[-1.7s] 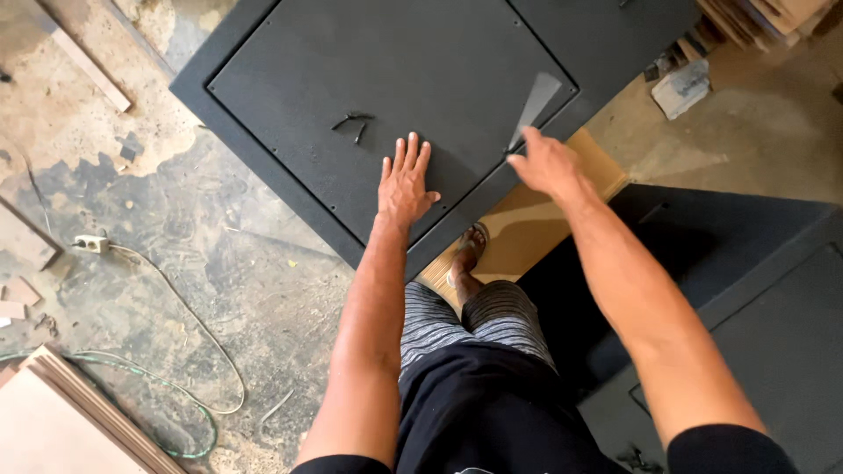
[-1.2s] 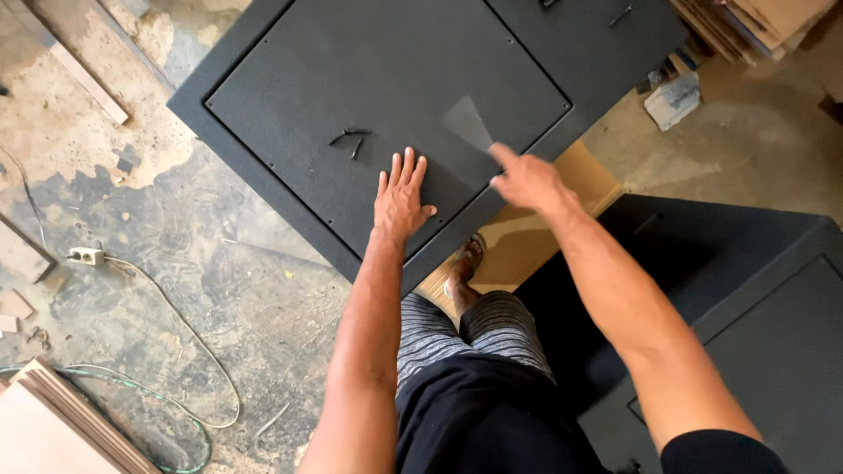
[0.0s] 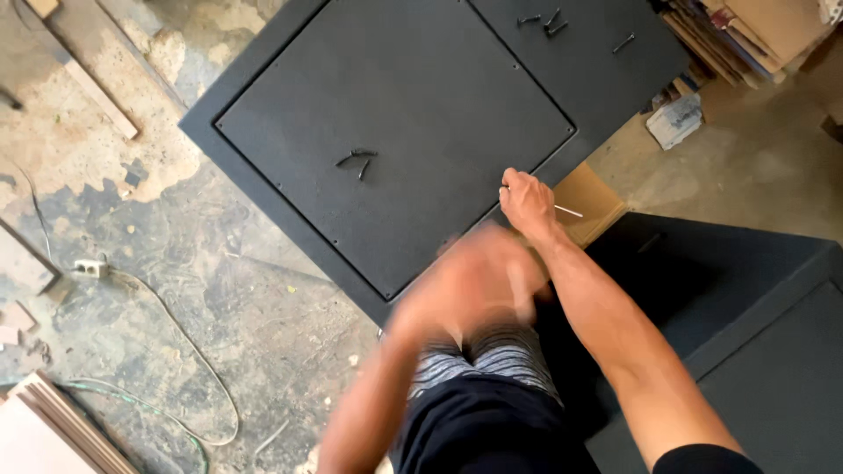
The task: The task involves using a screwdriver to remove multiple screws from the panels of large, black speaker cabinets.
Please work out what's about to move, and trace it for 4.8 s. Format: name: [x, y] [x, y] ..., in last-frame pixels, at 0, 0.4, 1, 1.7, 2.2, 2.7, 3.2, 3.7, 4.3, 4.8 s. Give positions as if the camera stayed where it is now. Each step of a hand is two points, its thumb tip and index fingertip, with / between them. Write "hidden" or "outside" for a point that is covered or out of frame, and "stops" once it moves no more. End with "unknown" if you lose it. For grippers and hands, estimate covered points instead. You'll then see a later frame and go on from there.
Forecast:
silver hex key: [558, 208] [566, 189] [421, 172] [581, 51] [629, 55] [617, 56] [601, 41] [579, 38] [597, 38] outside
three black screws: [358, 161] [358, 161] [358, 161] [366, 162] [496, 75] [559, 15] hidden hidden hidden hidden
black screw: [504, 184] [504, 179] [413, 179] [562, 39] [554, 40] hidden hidden hidden hidden hidden
left hand: [556, 320]/[544, 296] outside [463, 241]/[460, 235] [368, 167]/[365, 157] [498, 86]/[495, 71] [566, 47]/[540, 14] [568, 25]/outside [586, 11]/outside outside [503, 52]/[483, 28]
right hand: [502, 190]/[508, 187] [510, 181]/[512, 183] [420, 174]/[416, 169] [569, 53]/[570, 43] [618, 30]/[613, 25] [605, 20]/[603, 20] outside/[588, 2] outside outside outside

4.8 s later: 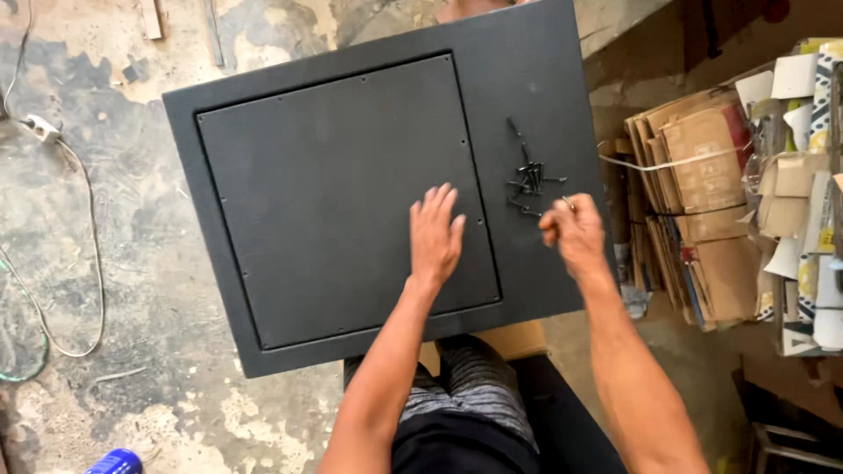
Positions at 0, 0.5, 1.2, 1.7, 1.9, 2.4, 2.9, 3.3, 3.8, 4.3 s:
silver hex key: [562, 211] [496, 216] [476, 223] [489, 221] [489, 223] [493, 220] [492, 221] [492, 219] hidden hidden
left hand: [462, 217]/[455, 190] [432, 289]/[411, 253] [431, 296]/[408, 254] [491, 242]/[486, 217] [485, 233]/[486, 225] [493, 228]/[492, 224] [496, 227]/[487, 231] [496, 232]/[493, 233] [490, 235]/[496, 227] [530, 218]/[511, 216]
right hand: [559, 203]/[557, 206] [525, 188]/[514, 204] [484, 194]/[479, 235] [509, 189]/[504, 231] [516, 192]/[506, 235] [526, 192]/[512, 235] [530, 191]/[514, 233] [512, 209]/[518, 240] [496, 236]/[497, 218] [532, 228]/[533, 212]

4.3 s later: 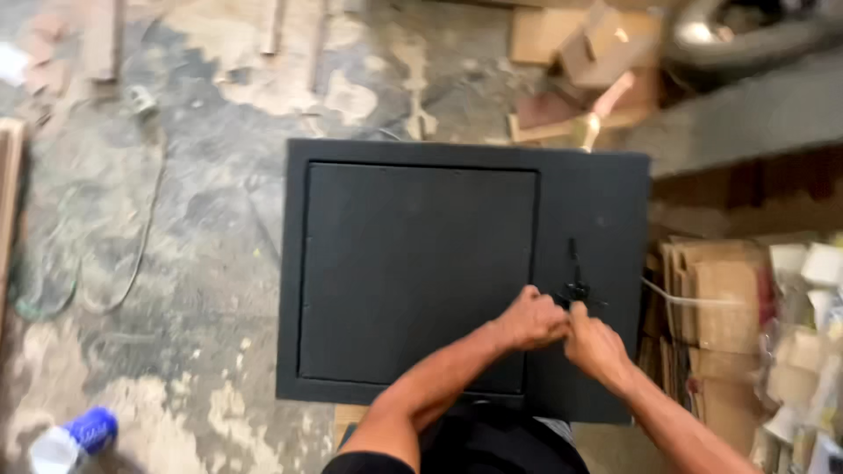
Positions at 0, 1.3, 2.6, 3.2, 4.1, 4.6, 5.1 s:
square black speaker panel: [418, 274] [418, 274] [418, 274] [418, 274] [423, 284] [434, 281] [423, 274]
left hand: [575, 332]/[558, 324] [551, 334]/[546, 327] [534, 337]/[534, 341] [534, 336]/[527, 332] [544, 332]/[542, 334] [409, 303]/[401, 309] [339, 294]/[308, 296]
right hand: [573, 338]/[576, 324] [521, 324]/[528, 335] [569, 311]/[582, 339] [546, 315]/[537, 324] [539, 346]/[535, 347] [546, 343]/[536, 338] [538, 329]/[545, 334]

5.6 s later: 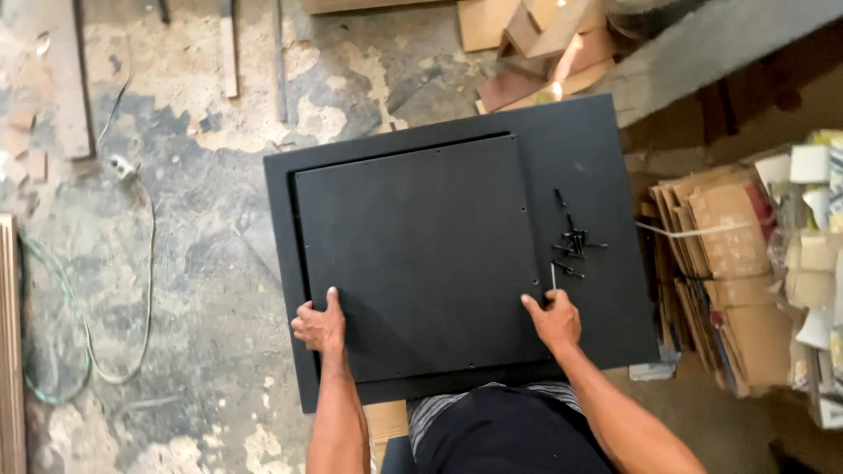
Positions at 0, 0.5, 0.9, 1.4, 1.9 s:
square black speaker panel: [421, 259] [432, 270] [501, 228] [575, 207] [801, 235]
silver hex key: [553, 279] [557, 270] [644, 251] [692, 237] [771, 316]
left hand: [331, 293]/[309, 308] [320, 299]/[321, 317] [380, 273]/[371, 284] [442, 221]/[430, 226] [752, 229]/[742, 156]
right hand: [525, 300]/[547, 300] [536, 286]/[555, 301] [622, 248]/[637, 255] [674, 229]/[682, 249] [764, 318]/[749, 327]

